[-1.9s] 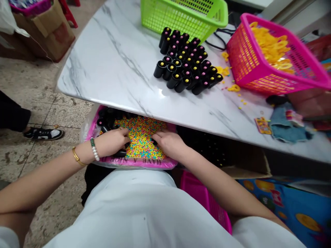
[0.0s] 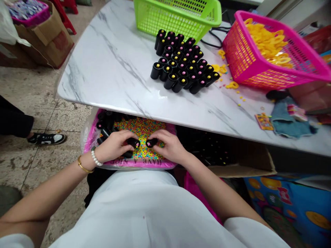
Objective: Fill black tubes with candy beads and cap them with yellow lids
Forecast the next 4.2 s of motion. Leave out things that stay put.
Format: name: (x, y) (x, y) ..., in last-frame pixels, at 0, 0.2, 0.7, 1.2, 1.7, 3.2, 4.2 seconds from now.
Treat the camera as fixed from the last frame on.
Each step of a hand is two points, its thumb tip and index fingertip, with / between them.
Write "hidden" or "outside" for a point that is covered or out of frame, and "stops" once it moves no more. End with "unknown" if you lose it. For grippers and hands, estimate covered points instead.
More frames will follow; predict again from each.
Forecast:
black tube with pink tip: (134, 143) (135, 145) (130, 142) (133, 144) (134, 146) (152, 60) (152, 60)
black tube with pink tip: (128, 154) (128, 154) (128, 154) (128, 154) (128, 154) (125, 151) (121, 144)
left hand: (133, 147)/(137, 141) (134, 150)/(138, 141) (130, 148)/(131, 139) (132, 150)/(136, 140) (134, 151)/(139, 141) (120, 150)/(126, 147) (118, 147)/(120, 144)
right hand: (153, 146)/(149, 141) (150, 150)/(148, 142) (149, 148)/(143, 145) (151, 150)/(149, 142) (153, 153)/(152, 143) (210, 97)/(210, 99) (141, 137)/(139, 134)

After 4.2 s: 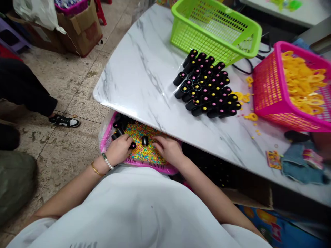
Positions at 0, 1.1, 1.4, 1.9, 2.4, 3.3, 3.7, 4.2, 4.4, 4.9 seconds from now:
black tube with pink tip: (132, 145) (143, 149) (144, 149) (148, 148) (166, 76) (175, 90) (174, 82) stops
black tube with yellow tip: (145, 141) (161, 150) (158, 150) (172, 146) (180, 109) (182, 95) hidden hidden hidden hidden
black tube with pink tip: hidden hidden hidden hidden hidden hidden hidden hidden (120, 133) (129, 134)
left hand: (130, 148)/(132, 145) (142, 153)/(146, 146) (143, 153)/(147, 146) (148, 152)/(151, 144) (169, 82)/(167, 78) (174, 99)/(173, 88) (171, 87)/(172, 82) (126, 134)/(127, 132) (127, 135)/(120, 131) (127, 137)/(130, 133)
right hand: (153, 144)/(150, 140) (157, 155)/(157, 146) (155, 154)/(155, 147) (169, 151)/(169, 141) (179, 112)/(181, 106) (173, 102)/(173, 102) (172, 102)/(171, 97) (154, 146)/(149, 146) (134, 124)/(133, 124) (137, 128)/(131, 121)

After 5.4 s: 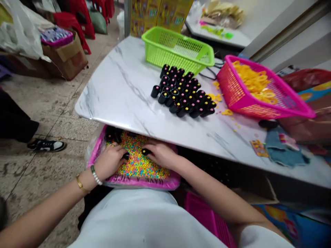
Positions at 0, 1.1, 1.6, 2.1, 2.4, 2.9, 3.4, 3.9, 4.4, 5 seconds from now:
black tube with pink tip: (125, 156) (137, 159) (138, 162) (138, 162) (139, 161) (136, 160) (136, 83) (158, 80) hidden hidden
black tube with yellow tip: (146, 152) (151, 161) (147, 163) (148, 162) (148, 164) (154, 165) (225, 84) (215, 71) (200, 74) hidden
left hand: (125, 159)/(128, 155) (137, 164)/(141, 157) (138, 165)/(145, 158) (138, 165)/(144, 159) (139, 167)/(144, 160) (138, 166)/(140, 158) (143, 90)/(139, 85) (158, 76)/(155, 77) (155, 95)/(150, 88) (155, 95)/(153, 94)
right hand: (147, 154)/(140, 151) (154, 163)/(147, 158) (148, 166)/(142, 159) (147, 167)/(142, 160) (148, 169)/(145, 161) (157, 168)/(154, 160) (223, 91)/(225, 83) (213, 76)/(216, 71) (198, 68)/(199, 69) (205, 140)/(201, 139)

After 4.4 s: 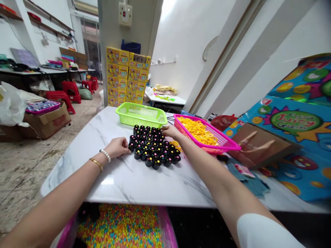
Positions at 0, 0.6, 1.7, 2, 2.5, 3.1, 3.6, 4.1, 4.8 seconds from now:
black tube with pink tip: hidden hidden (93, 235) (100, 240) outside (116, 244) (115, 244) (114, 244) outside
black tube with yellow tip: hidden hidden (120, 205) (127, 224) (133, 230) (139, 239) (137, 241) (135, 243) (135, 247)
left hand: (131, 153)/(127, 147) (131, 154)/(129, 153) (97, 239)/(90, 230) outside/(117, 240) outside/(114, 244) outside/(119, 240) outside/(119, 236) outside/(118, 236) outside/(120, 246)
right hand: (159, 127)/(161, 127) (179, 198)/(176, 196) (124, 210)/(122, 197) (129, 229)/(122, 219) (141, 242)/(131, 238) (145, 238)/(136, 232) (134, 246)/(130, 242) outside/(131, 241) (135, 245)/(128, 242)

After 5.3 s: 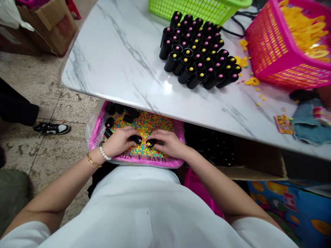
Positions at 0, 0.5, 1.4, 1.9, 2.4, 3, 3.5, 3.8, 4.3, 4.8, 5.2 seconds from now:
black tube with pink tip: (136, 139) (135, 133) (136, 66) hidden hidden hidden hidden hidden hidden hidden hidden
black tube with yellow tip: (152, 143) (149, 142) (240, 93) hidden hidden hidden hidden hidden hidden hidden hidden
black tube with pink tip: hidden hidden hidden hidden hidden (111, 122) (122, 128) (131, 133) (133, 134) (134, 129) (134, 132)
black tube with pink tip: hidden hidden hidden hidden (130, 118) (151, 130) (154, 131) (157, 129) (156, 128) (152, 131) (153, 132)
left hand: (136, 142)/(140, 137) (137, 140)/(139, 130) (141, 72)/(134, 66) (146, 74)/(145, 65) (120, 127)/(118, 126) (113, 125)/(111, 116) (120, 131)/(124, 123) (131, 135)/(134, 123) (130, 135)/(135, 131) (135, 132)/(140, 121) (133, 135)/(139, 130)
right hand: (154, 144)/(146, 140) (152, 144)/(144, 141) (238, 97)/(240, 91) (243, 96)/(246, 87) (131, 125)/(129, 116) (151, 132)/(152, 119) (157, 132)/(151, 126) (157, 131)/(155, 120) (159, 131)/(151, 124) (153, 136)/(149, 128) (154, 135)/(150, 128)

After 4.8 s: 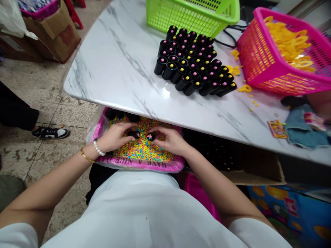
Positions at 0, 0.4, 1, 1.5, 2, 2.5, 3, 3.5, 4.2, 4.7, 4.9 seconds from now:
black tube with pink tip: (134, 134) (134, 137) (133, 136) (137, 135) (137, 134) (141, 138) (142, 101) hidden hidden hidden hidden
black tube with pink tip: (151, 136) (152, 137) (151, 139) (154, 141) (163, 141) (165, 144) (205, 107) hidden hidden hidden hidden
black tube with yellow tip: hidden hidden hidden hidden hidden hidden hidden hidden (111, 137) (130, 144) (133, 144)
black tube with pink tip: hidden hidden hidden hidden hidden hidden hidden hidden (133, 121) (139, 137) (144, 136)
left hand: (135, 138)/(139, 127) (133, 140)/(138, 135) (131, 139)/(136, 133) (136, 138)/(137, 135) (137, 137)/(141, 132) (139, 141)/(145, 134) (145, 110)/(141, 101) (154, 104)/(153, 98) (111, 140)/(112, 134) (129, 148)/(130, 144) (132, 147)/(132, 144)
right hand: (152, 141)/(148, 134) (154, 141)/(150, 134) (153, 142)/(148, 135) (154, 146)/(152, 137) (161, 148)/(162, 138) (161, 150)/(162, 140) (202, 114)/(205, 107) (205, 114)/(208, 113) (132, 125)/(126, 118) (148, 142)/(136, 141) (147, 137)/(144, 134)

